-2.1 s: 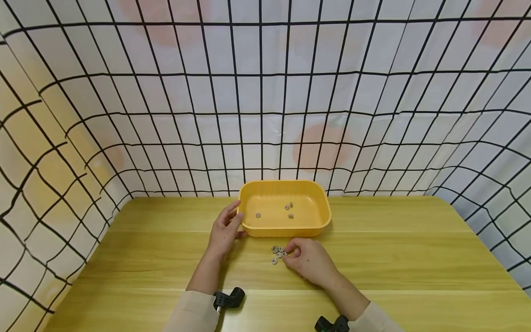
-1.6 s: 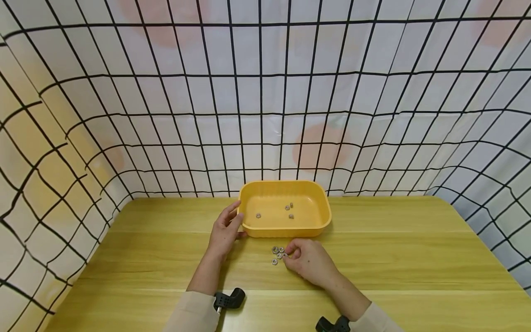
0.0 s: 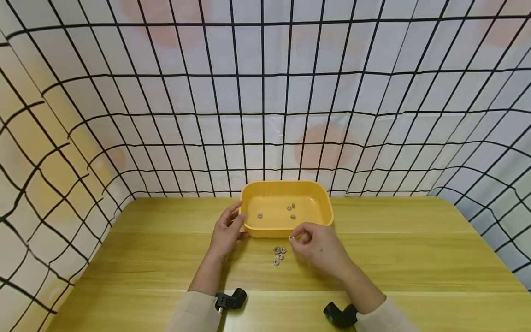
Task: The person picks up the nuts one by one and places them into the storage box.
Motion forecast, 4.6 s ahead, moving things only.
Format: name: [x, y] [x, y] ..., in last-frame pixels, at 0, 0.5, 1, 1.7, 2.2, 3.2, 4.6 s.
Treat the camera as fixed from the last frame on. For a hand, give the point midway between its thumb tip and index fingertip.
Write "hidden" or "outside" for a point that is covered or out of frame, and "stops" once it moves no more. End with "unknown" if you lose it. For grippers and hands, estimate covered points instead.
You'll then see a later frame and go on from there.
small silver hex nut: [292, 239] [294, 225] [292, 214] [288, 207] [286, 203] [282, 215] [282, 215]
right hand: [294, 241] [296, 227] [294, 216] [292, 208] [288, 204] [288, 204] [280, 222]

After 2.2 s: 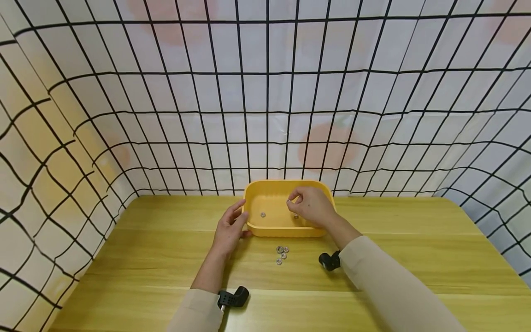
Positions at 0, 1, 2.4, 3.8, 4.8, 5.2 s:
small silver hex nut: [290, 202] [285, 214] stops
right hand: [291, 204] [292, 203] [283, 221] [294, 252] stops

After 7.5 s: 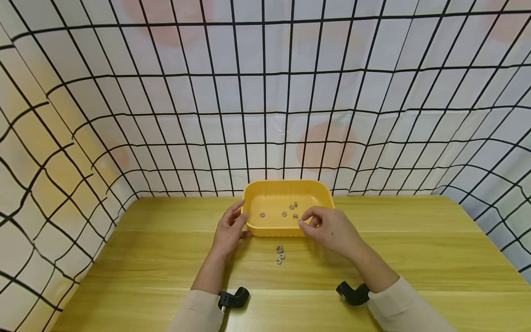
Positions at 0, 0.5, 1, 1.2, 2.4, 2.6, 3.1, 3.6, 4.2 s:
small silver hex nut: [300, 221] [300, 214] [295, 203] [293, 200] [292, 204] [290, 211] stops
right hand: [304, 225] [304, 216] [298, 205] [296, 202] [295, 204] [295, 203] [291, 202] [289, 215] [294, 241]

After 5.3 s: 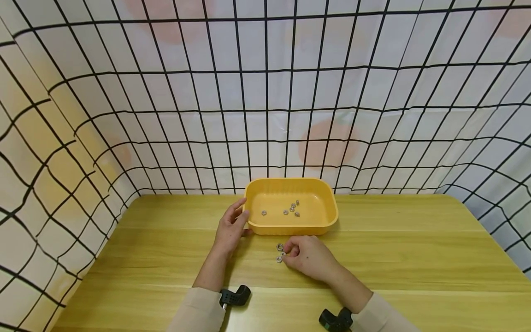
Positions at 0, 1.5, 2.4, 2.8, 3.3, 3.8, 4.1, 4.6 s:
small silver hex nut: [284, 255] [293, 240] [298, 213] [298, 206] [298, 202] [298, 203] [298, 204] [294, 213]
right hand: [286, 256] [296, 242] [302, 216] [301, 208] [301, 204] stops

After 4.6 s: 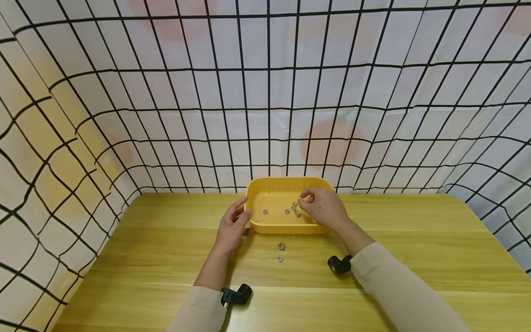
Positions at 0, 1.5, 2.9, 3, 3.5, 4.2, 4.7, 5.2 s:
small silver hex nut: [280, 259] [280, 259] [278, 259] [278, 258] [277, 261] [278, 256] [282, 248] [291, 235]
right hand: [303, 201] [287, 239] [281, 261] [281, 262] [280, 264] [280, 260] [285, 252] [294, 240]

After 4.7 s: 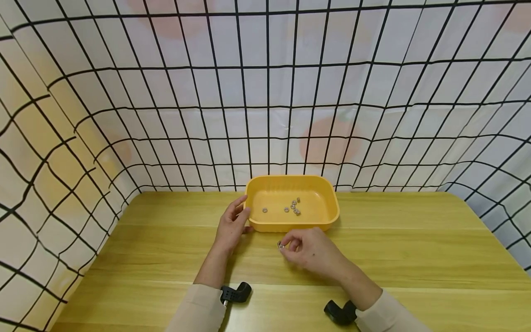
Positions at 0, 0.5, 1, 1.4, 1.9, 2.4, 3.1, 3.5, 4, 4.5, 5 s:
small silver hex nut: [281, 246] [290, 234] [296, 223] [299, 214] [302, 207] [300, 199] [299, 196] [300, 197] [299, 209] stops
right hand: [285, 251] [293, 238] [298, 227] [302, 218] [304, 209] [303, 201] [302, 197] [302, 198] [302, 197] [303, 193] [308, 188]

